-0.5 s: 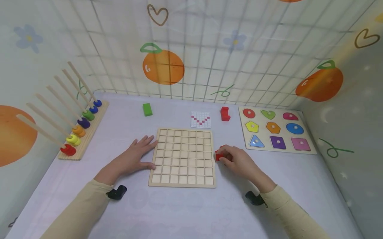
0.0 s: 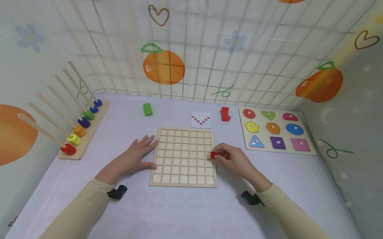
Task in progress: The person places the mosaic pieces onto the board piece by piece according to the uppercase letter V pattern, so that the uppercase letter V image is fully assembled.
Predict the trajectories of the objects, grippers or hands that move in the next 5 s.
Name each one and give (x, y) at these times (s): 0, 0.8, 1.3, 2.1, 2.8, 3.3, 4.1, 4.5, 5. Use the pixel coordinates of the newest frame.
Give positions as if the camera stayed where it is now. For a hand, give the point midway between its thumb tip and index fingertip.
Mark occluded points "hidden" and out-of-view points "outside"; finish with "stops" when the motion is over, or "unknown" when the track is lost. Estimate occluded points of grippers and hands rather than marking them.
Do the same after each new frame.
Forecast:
red square mosaic tile: (214, 155) (198, 158) (188, 163) (184, 170) stops
right hand: (212, 155) (197, 158) (186, 164) (183, 170) (182, 171) (182, 171) (187, 168) (195, 166) (216, 160)

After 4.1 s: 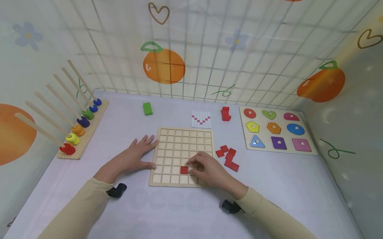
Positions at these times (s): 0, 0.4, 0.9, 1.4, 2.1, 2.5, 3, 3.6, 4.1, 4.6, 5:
red square mosaic tile: (235, 167) (235, 167) hidden hidden (235, 165) (235, 161) (234, 159) (230, 156) (221, 155) (209, 156) (199, 156)
right hand: (187, 168) (196, 167) (216, 161) (229, 162) (232, 165) (232, 163) (233, 160) (228, 156) (220, 154) (209, 155) (198, 157)

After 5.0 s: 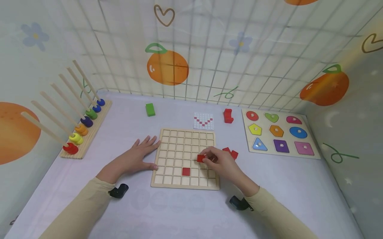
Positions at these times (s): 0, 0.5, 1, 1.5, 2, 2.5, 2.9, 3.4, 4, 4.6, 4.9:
red square mosaic tile: (201, 158) (188, 160) (181, 162) stops
right hand: (200, 159) (187, 160) (180, 161) (177, 163) (177, 163) (177, 163) (177, 162) (184, 161) (200, 161) (220, 163) (225, 164)

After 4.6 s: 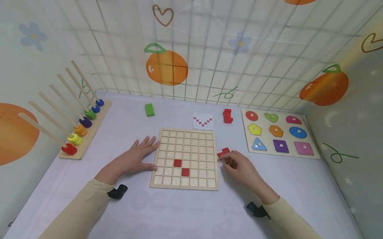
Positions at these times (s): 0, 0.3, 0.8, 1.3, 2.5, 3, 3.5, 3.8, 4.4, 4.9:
red square mosaic tile: (228, 166) (228, 166) (229, 166) (229, 166) (225, 163) (219, 159) (211, 155) (203, 155) (189, 153) (179, 153)
right hand: (219, 163) (225, 164) (226, 167) (226, 167) (224, 162) (218, 158) (210, 155) (203, 154) (188, 152) (178, 151)

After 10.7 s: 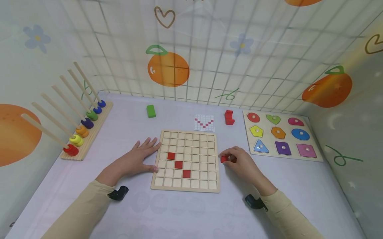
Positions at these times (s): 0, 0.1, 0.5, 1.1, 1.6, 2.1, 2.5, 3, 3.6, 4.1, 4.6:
red square mosaic tile: (224, 159) (224, 159) (224, 159) (224, 157) (222, 155) (216, 154) (209, 153) (197, 151) (183, 149) (173, 148) (168, 147)
right hand: (220, 159) (221, 159) (221, 160) (221, 157) (221, 155) (216, 154) (209, 153) (196, 151) (183, 148) (172, 147) (168, 146)

